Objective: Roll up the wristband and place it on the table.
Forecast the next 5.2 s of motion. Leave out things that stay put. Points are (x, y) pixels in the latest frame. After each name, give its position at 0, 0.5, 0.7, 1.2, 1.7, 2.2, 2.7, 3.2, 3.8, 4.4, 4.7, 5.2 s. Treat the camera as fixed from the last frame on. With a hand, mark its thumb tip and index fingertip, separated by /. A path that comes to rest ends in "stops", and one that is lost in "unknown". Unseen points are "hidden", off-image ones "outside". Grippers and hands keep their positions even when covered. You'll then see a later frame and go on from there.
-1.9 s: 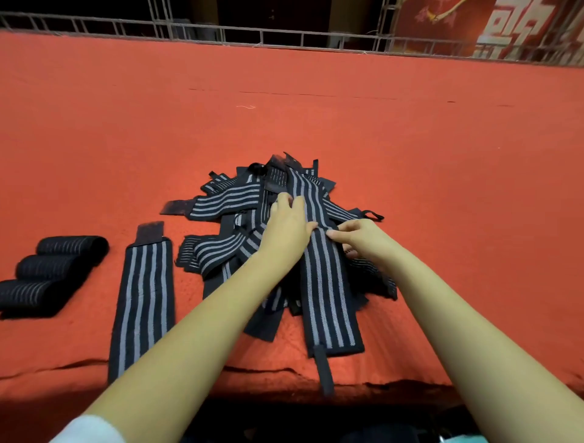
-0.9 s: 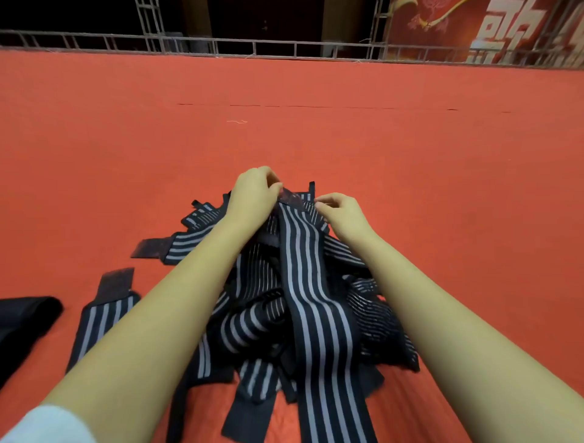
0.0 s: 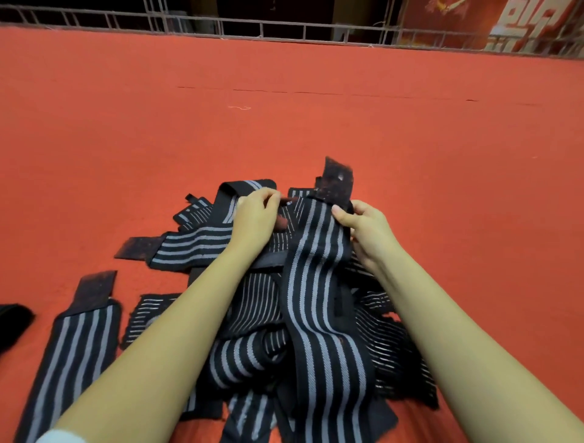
black wristband with wide grey stripes: (321, 306) (333, 335) (338, 373) outside hidden hidden outside (93, 427) (87, 434) outside outside outside
grey-striped wristband with reddish velcro tab: (239, 192) (241, 206) stops
left hand: (277, 192)/(286, 202) (331, 194)/(321, 203) (346, 219)/(332, 220) (355, 262)/(344, 220) unknown
right hand: (330, 211)/(329, 206) (352, 203)/(369, 185) (353, 207)/(348, 202) (442, 225)/(435, 227) (447, 247)/(412, 201) unknown

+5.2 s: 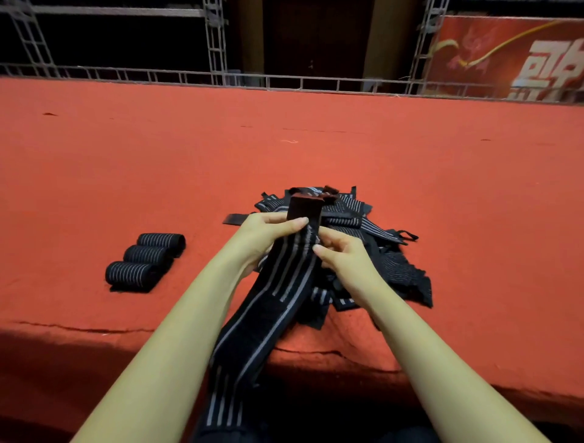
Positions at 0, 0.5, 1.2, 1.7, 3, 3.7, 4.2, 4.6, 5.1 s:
black wristband with wide grey stripes: (269, 301) (277, 309) (277, 311) (278, 320) (277, 339) (282, 312) (342, 306) (334, 327) (333, 327)
left hand: (308, 223)/(310, 224) (319, 225)/(317, 239) (308, 232)/(314, 244) (303, 242)/(307, 238) (282, 296)/(295, 276) (285, 268)/(281, 248) (337, 267)/(336, 245) (324, 298)/(334, 284) (333, 294)/(328, 280)
right hand: (315, 250)/(303, 228) (297, 254)/(290, 248) (311, 225)/(315, 257) (292, 263)/(302, 280) (296, 281)/(294, 279) (293, 267)/(298, 259) (345, 264)/(350, 250) (341, 282)/(339, 282) (335, 292)/(348, 271)

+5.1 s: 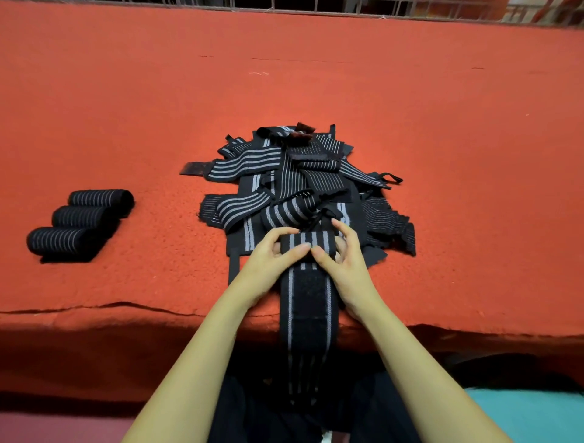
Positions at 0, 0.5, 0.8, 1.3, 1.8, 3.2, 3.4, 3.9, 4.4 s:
black wristband with wide grey stripes: (308, 283) (310, 276) (306, 281) (306, 283) (303, 277) (304, 280) (302, 277) (307, 269) (305, 272)
left hand: (307, 248)/(302, 233) (310, 249)/(303, 229) (300, 261)/(302, 237) (302, 244)/(302, 242) (307, 246)/(299, 235) (305, 255)/(302, 243) (299, 259)/(290, 231) (298, 259)/(291, 227) (302, 252)/(299, 237)
right hand: (309, 247)/(325, 221) (315, 249)/(319, 235) (315, 241)/(313, 241) (310, 248)/(310, 240) (307, 258)/(314, 233) (306, 262)/(318, 233) (301, 262)/(313, 233) (313, 244)/(318, 221) (311, 253)/(313, 230)

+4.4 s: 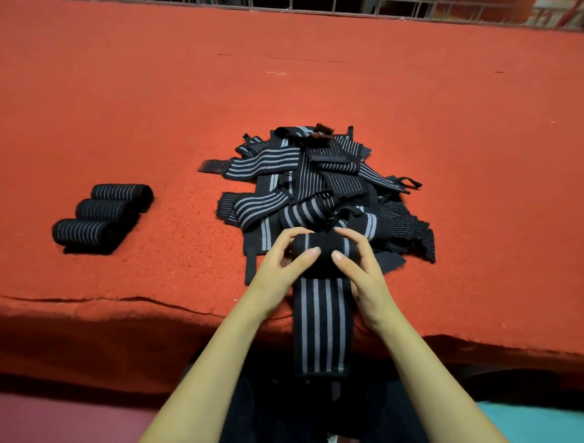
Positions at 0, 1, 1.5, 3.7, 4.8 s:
black wristband with wide grey stripes: (322, 274) (322, 266) (325, 265) (101, 262) (98, 273)
left hand: (320, 254)/(317, 239) (324, 257)/(310, 227) (319, 244)/(314, 231) (35, 289)/(39, 247) (74, 245)/(80, 223)
right hand: (329, 256)/(331, 232) (322, 265)/(341, 228) (332, 256)/(343, 235) (54, 288)/(81, 244) (130, 249)/(142, 231)

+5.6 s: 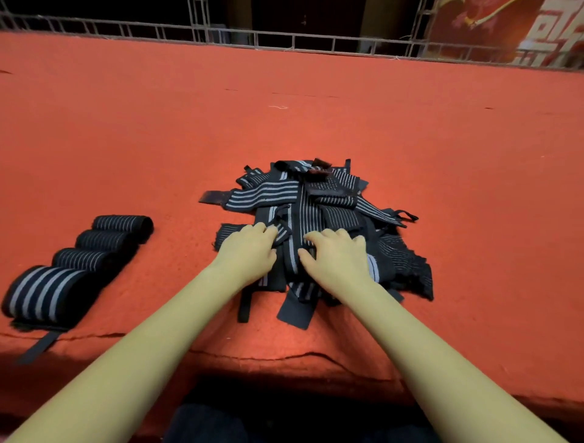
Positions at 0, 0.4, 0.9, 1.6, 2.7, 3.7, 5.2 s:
black wristband with thin pinstripes: (341, 217) (335, 201) (329, 184) (308, 185) (322, 201) (315, 191) (343, 169)
grey-striped wristband with reddish velcro tab: (299, 167) (300, 165) (297, 166) (289, 160) (301, 189) (272, 185) (289, 183)
left hand: (275, 244)/(269, 236) (307, 180)/(308, 173) (313, 188)/(308, 182) (270, 154)/(272, 155) (291, 155)/(293, 161) (255, 155)/(245, 144) (316, 141)/(327, 136)
right hand: (303, 243)/(308, 233) (337, 189)/(337, 174) (321, 203)/(319, 197) (317, 205)/(318, 210) (306, 204)/(323, 188) (327, 195)/(329, 191) (339, 134)/(332, 111)

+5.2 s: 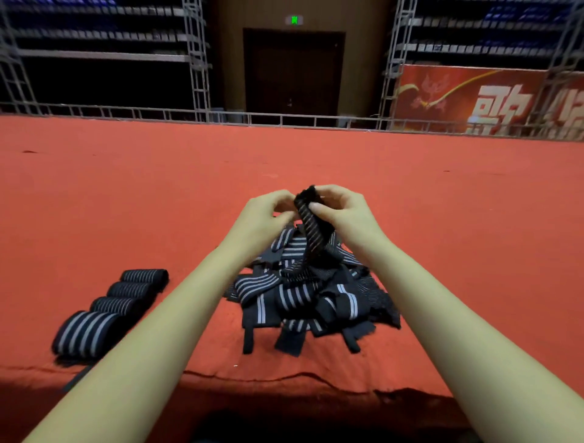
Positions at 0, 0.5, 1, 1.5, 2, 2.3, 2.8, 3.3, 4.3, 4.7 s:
black wristband with thin pinstripes: (313, 228) (315, 192) (252, 235) (224, 319) (223, 342) (221, 345) (225, 340) (223, 351) (218, 358) (206, 322)
left hand: (296, 212)/(303, 208) (297, 130)/(296, 135) (213, 68)/(212, 74) (208, 258)/(204, 260) (205, 288)/(202, 288) (208, 300)/(203, 288) (227, 319)/(223, 313) (215, 315)/(203, 300) (211, 295)/(207, 282) (309, 253)/(311, 236)
right hand: (310, 207)/(304, 194) (320, 133)/(321, 116) (248, 94)/(256, 61) (224, 266)/(228, 256) (224, 322)/(219, 306) (230, 317)/(233, 310) (237, 371)/(248, 369) (236, 322)/(235, 312) (257, 275)/(255, 268) (328, 264)/(330, 249)

